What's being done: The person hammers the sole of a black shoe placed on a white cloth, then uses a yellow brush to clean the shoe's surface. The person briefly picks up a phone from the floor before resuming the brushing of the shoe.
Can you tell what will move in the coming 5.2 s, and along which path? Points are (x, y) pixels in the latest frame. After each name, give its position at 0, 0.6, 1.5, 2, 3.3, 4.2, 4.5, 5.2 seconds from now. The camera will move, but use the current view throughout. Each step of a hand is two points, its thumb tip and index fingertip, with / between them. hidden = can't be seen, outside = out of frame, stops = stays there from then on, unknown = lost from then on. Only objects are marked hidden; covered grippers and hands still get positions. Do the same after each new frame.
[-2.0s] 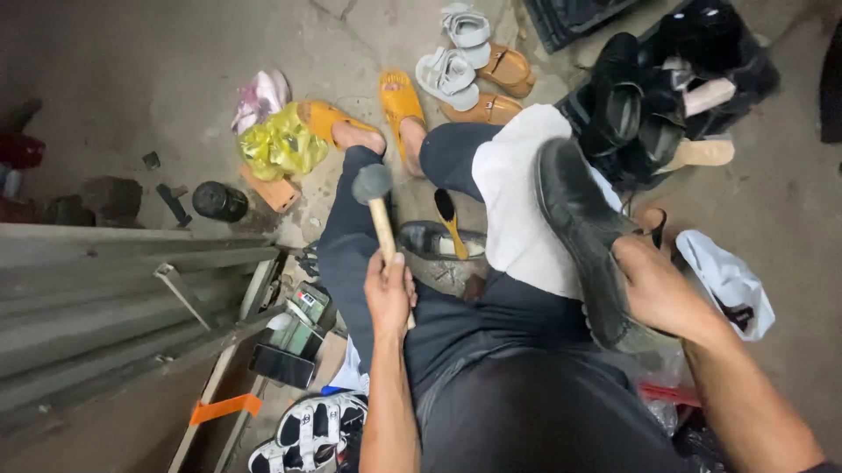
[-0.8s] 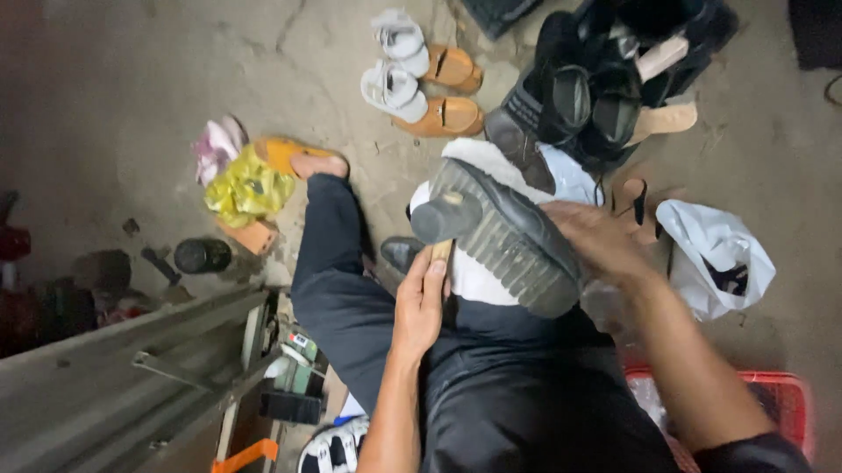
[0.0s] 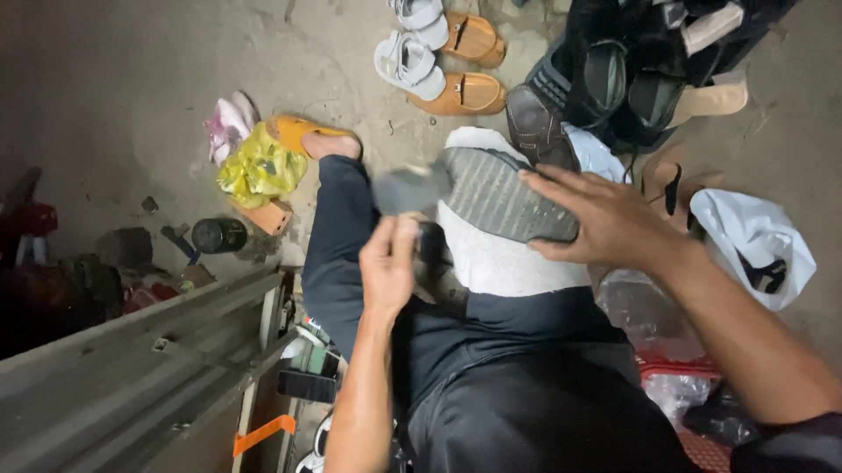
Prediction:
rubber mallet with wooden handle: (409, 197) (369, 171) (425, 212) (432, 217) (454, 246) (438, 226) (424, 224) (456, 234)
black leather shoe: (508, 197) (509, 199) (522, 182) (504, 165) (489, 141) (509, 148) (515, 151) (501, 184)
left hand: (411, 218)/(420, 218) (382, 199)/(399, 194) (431, 239)/(437, 262) (435, 241)/(443, 261) (449, 274)/(452, 279) (438, 257)/(431, 243) (421, 254)/(410, 280) (452, 258)/(445, 235)
right hand: (538, 251)/(523, 176) (549, 245)/(523, 177) (507, 185)/(533, 143) (499, 162)/(523, 128) (474, 120)/(522, 107) (494, 164)/(534, 123) (559, 105)/(571, 86) (578, 161)/(592, 146)

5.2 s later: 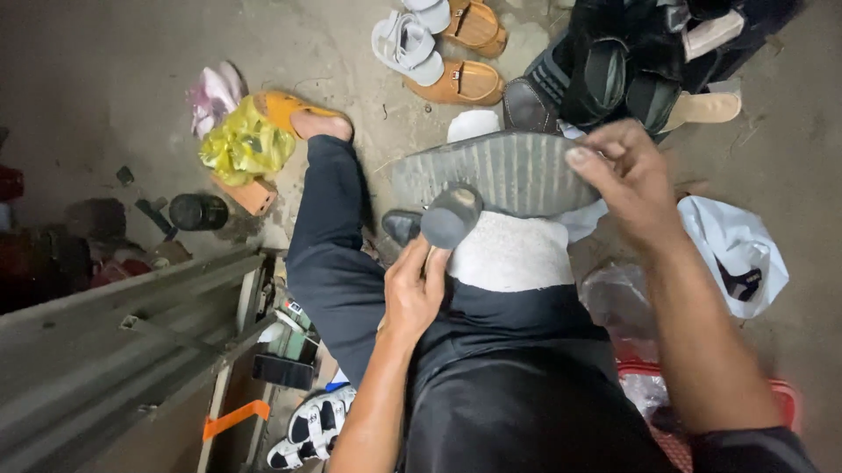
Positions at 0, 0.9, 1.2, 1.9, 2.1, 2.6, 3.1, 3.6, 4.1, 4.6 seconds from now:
rubber mallet with wooden handle: (449, 223) (449, 221) (461, 232) (442, 192) (413, 212) (420, 259) (459, 244) (448, 225) (443, 220) (460, 227)
black leather shoe: (497, 175) (481, 178) (498, 180) (474, 126) (481, 124) (513, 123) (511, 131) (518, 137) (519, 145) (499, 175)
left hand: (443, 248)/(437, 224) (443, 249)/(443, 249) (453, 256)/(457, 246) (441, 221)/(440, 217) (419, 244)/(410, 271) (427, 288)/(427, 286) (446, 267)/(441, 239) (441, 246)/(444, 269) (432, 251)/(417, 225) (448, 252)/(450, 234)
right hand: (577, 156)/(591, 142) (520, 227)/(539, 235) (503, 180)/(522, 145) (472, 116)/(482, 110) (483, 110)/(487, 103) (524, 112)/(527, 111) (527, 110)/(539, 134) (520, 128)/(545, 111) (578, 110)/(565, 116) (548, 169)/(547, 165)

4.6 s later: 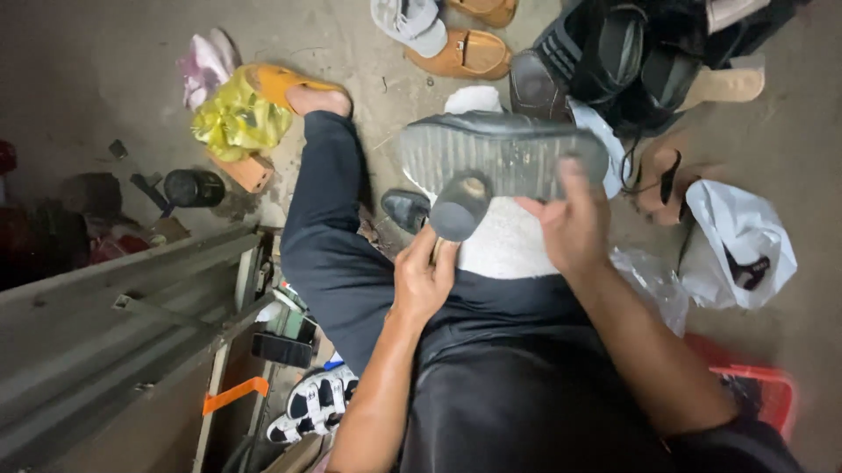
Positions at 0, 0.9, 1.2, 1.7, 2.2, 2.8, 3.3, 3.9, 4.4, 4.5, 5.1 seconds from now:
rubber mallet with wooden handle: (459, 212) (455, 215) (410, 228) (442, 216) (376, 191) (343, 161) (382, 170) (383, 173) (315, 181) (289, 212) (293, 264)
black leather shoe: (503, 158) (487, 165) (465, 157) (476, 160) (480, 169) (486, 158) (488, 182) (488, 186) (532, 103) (515, 59) (403, 108)
left hand: (447, 238)/(449, 219) (441, 248)/(438, 223) (425, 250)/(412, 290) (438, 246)/(434, 266) (375, 223)/(386, 210) (370, 189)/(352, 167) (413, 209)/(381, 173) (416, 209)/(390, 180) (331, 201)/(331, 206) (312, 230)/(308, 237) (313, 269)/(307, 290)
right hand: (555, 152)/(553, 147) (526, 200)/(527, 149) (498, 174)/(496, 151) (517, 172)/(525, 148) (526, 231)/(532, 227) (493, 216)/(512, 211) (525, 220)/(510, 198) (504, 181)/(477, 209) (549, 129)/(548, 157) (490, 112)/(504, 124) (430, 151)/(421, 139)

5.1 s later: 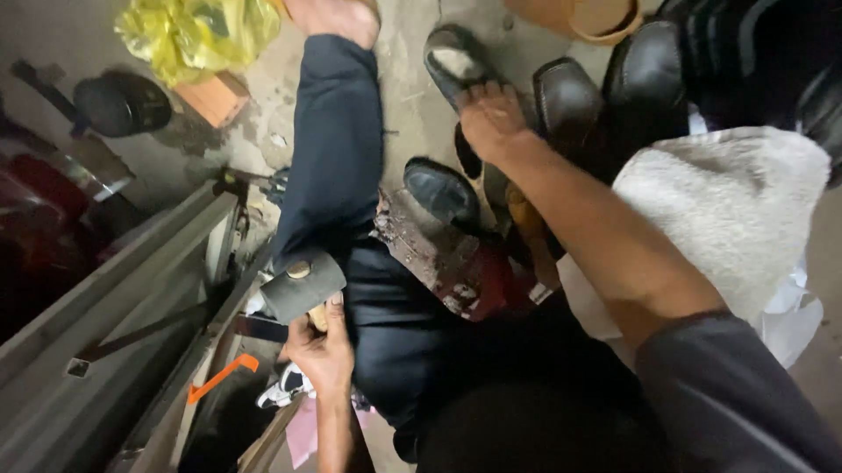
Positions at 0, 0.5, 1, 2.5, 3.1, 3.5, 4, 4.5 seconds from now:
rubber mallet with wooden handle: (305, 292) (302, 296) (303, 276) (557, 317) (603, 297) (562, 303) (511, 320) (570, 334)
black leather shoe: (468, 79) (476, 102) stops
black leather shoe: (445, 196) (439, 197) (431, 205) (836, 330) outside outside outside outside
left hand: (333, 301)/(325, 327) (330, 306)/(322, 334) (329, 290)/(326, 309) (556, 349)/(537, 363) (564, 334)/(548, 359) (561, 344)/(536, 368) (527, 349)/(521, 357) (556, 368)/(543, 363)
right hand: (477, 127)/(466, 103) (433, 214)/(442, 207) (440, 166)/(452, 171) (801, 239)/(793, 185) (776, 311)/(759, 234) (826, 256)/(832, 186) outside outside

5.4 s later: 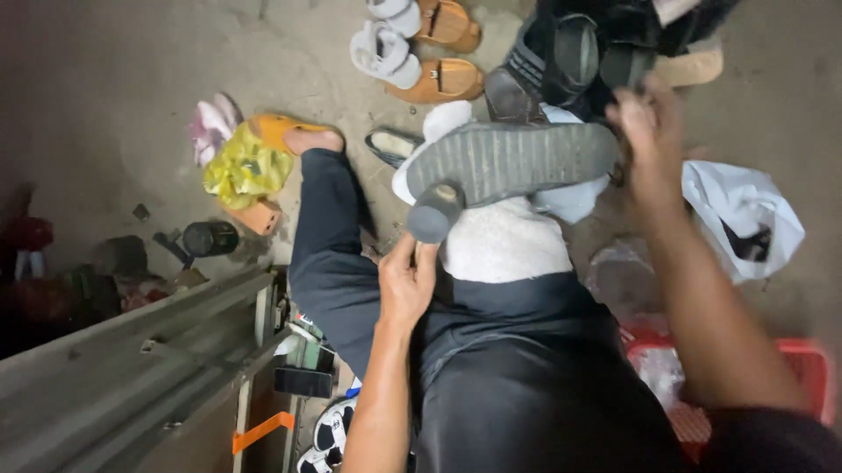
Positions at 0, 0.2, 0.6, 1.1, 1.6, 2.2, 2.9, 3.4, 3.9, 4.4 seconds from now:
rubber mallet with wooden handle: (433, 218) (423, 211) (399, 208) (407, 197) (428, 196) (397, 208) (426, 213) (438, 218) (398, 216) (424, 211)
black leather shoe: (513, 160) (504, 157) (479, 172) (439, 139) (447, 135) (448, 118) (463, 108) (455, 109) (473, 98) (497, 110)
left hand: (425, 238)/(426, 250) (413, 236)/(418, 237) (404, 233)/(407, 251) (408, 223)/(417, 247) (426, 227)/(426, 221) (410, 224)/(412, 249) (419, 241)/(417, 266) (432, 243)/(435, 252) (399, 243)/(403, 275) (422, 239)/(422, 233)
right hand: (615, 102)/(628, 88) (569, 118)/(555, 100) (508, 206)/(528, 161) (478, 170)/(493, 133) (457, 128)/(482, 99) (425, 93)/(455, 82) (449, 82)/(489, 72) (432, 79)/(449, 70) (474, 87)/(487, 79) (492, 115)/(524, 93)

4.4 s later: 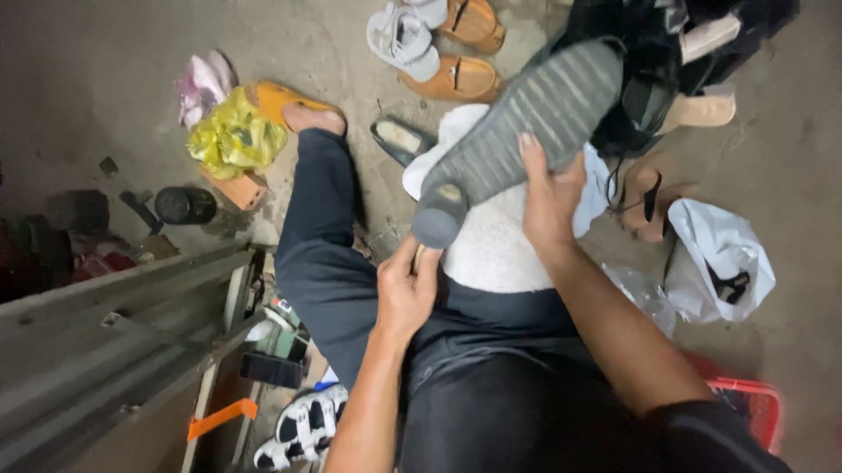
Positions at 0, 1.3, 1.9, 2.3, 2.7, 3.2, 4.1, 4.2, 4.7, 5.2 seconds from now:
rubber mallet with wooden handle: (438, 221) (407, 208) (407, 196) (420, 220) (404, 205) (431, 190) (446, 217) (429, 204) (434, 201) (426, 230)
black leather shoe: (526, 129) (516, 193) (510, 174) (505, 181) (513, 159) (488, 157) (489, 158) (478, 136) (479, 126) (509, 124)
left hand: (433, 249)/(433, 243) (414, 226)/(417, 244) (408, 228)/(408, 242) (429, 243)/(429, 253) (407, 236)/(411, 242) (430, 215)/(431, 216) (435, 243)/(436, 245) (423, 233)/(419, 246) (423, 231)/(415, 256) (427, 253)/(430, 264)
right hand: (522, 134)/(555, 116) (483, 172)/(499, 150) (486, 141)/(501, 142) (475, 152)/(497, 146) (498, 123)/(498, 127) (463, 126)/(496, 109) (474, 141)/(492, 135) (465, 127)/(485, 119) (462, 107)/(507, 94) (510, 107)/(529, 106)

